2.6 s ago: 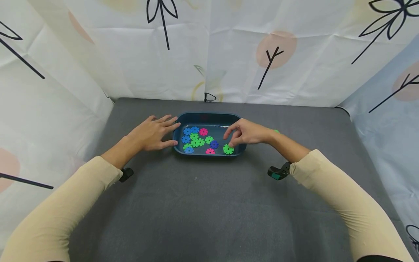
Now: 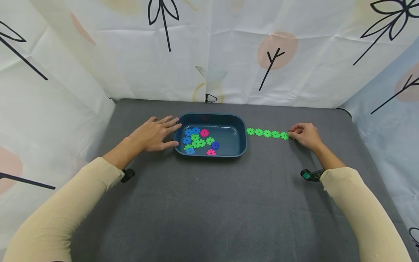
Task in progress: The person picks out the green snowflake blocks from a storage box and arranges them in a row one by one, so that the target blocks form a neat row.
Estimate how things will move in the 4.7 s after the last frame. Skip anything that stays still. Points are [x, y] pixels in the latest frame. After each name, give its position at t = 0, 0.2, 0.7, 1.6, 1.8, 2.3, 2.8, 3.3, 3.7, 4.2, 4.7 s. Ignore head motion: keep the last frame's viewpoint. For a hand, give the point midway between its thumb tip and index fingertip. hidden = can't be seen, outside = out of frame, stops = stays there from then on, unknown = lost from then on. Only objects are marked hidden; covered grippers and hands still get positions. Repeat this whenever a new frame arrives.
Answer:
green snowflake block: [210, 141] [210, 141] [210, 141] [210, 141] [210, 141] [210, 141] [210, 141] [206, 148] [205, 153] stops
right hand: [289, 133] [290, 132] [282, 118] [231, 115] [223, 120] [212, 129] [208, 132] [203, 140] [200, 146] [198, 151] [202, 151]

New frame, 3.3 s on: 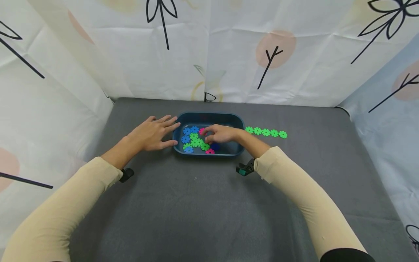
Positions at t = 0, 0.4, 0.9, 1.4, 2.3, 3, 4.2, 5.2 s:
green snowflake block: [205, 146] [203, 151] [204, 152] [204, 152] [235, 147] [278, 134] [292, 137] [291, 135]
right hand: [202, 138] [199, 145] [197, 150] [201, 150] [232, 140] [279, 128] [296, 134] [295, 132]

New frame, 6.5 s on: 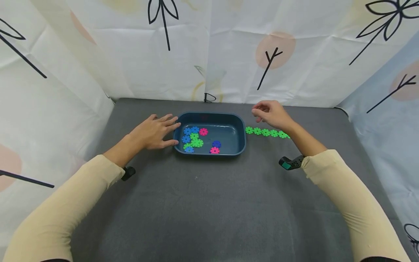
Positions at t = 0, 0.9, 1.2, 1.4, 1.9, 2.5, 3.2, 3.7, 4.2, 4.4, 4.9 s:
green snowflake block: [199, 143] [199, 143] [199, 143] [198, 145] [193, 149] [191, 150] [191, 151] [192, 151] [208, 149] [222, 143] [272, 122]
right hand: [252, 111] [200, 131] [195, 133] [193, 134] [189, 140] [185, 145] [188, 155] [193, 152] [211, 147] [225, 142] [274, 121]

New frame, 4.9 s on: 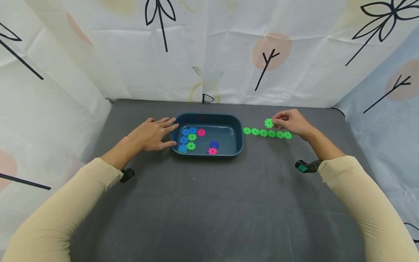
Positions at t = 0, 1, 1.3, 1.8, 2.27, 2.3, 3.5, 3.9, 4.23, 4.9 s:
green snowflake block: [269, 123] [295, 133] stops
right hand: [272, 122] [300, 131] [301, 132] [301, 132] [287, 118] [285, 117] [201, 120] [191, 130] [186, 134] [182, 139]

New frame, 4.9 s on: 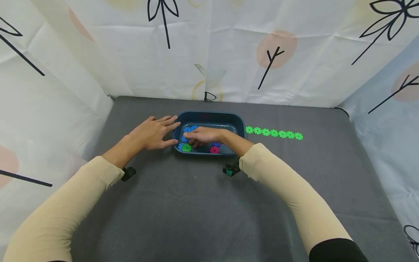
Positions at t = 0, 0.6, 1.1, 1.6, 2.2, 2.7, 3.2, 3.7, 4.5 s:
green snowflake block: [187, 148] [187, 151] [191, 151] [213, 149] [252, 138] [290, 115] [310, 121] [312, 133] [308, 138]
right hand: [184, 138] [181, 149] [189, 149] [210, 146] [251, 133] [294, 112] [316, 118] [318, 131] [314, 135]

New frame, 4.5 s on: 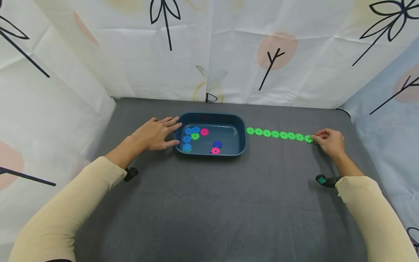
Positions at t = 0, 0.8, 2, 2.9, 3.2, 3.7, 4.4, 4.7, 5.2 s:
green snowflake block: [195, 136] [195, 136] [195, 136] [193, 136] [194, 142] [197, 150] [202, 151] [204, 151] [208, 152]
right hand: [315, 136] [296, 118] [201, 122] [189, 125] [188, 130] [190, 139] [191, 148] [195, 151] [206, 150]

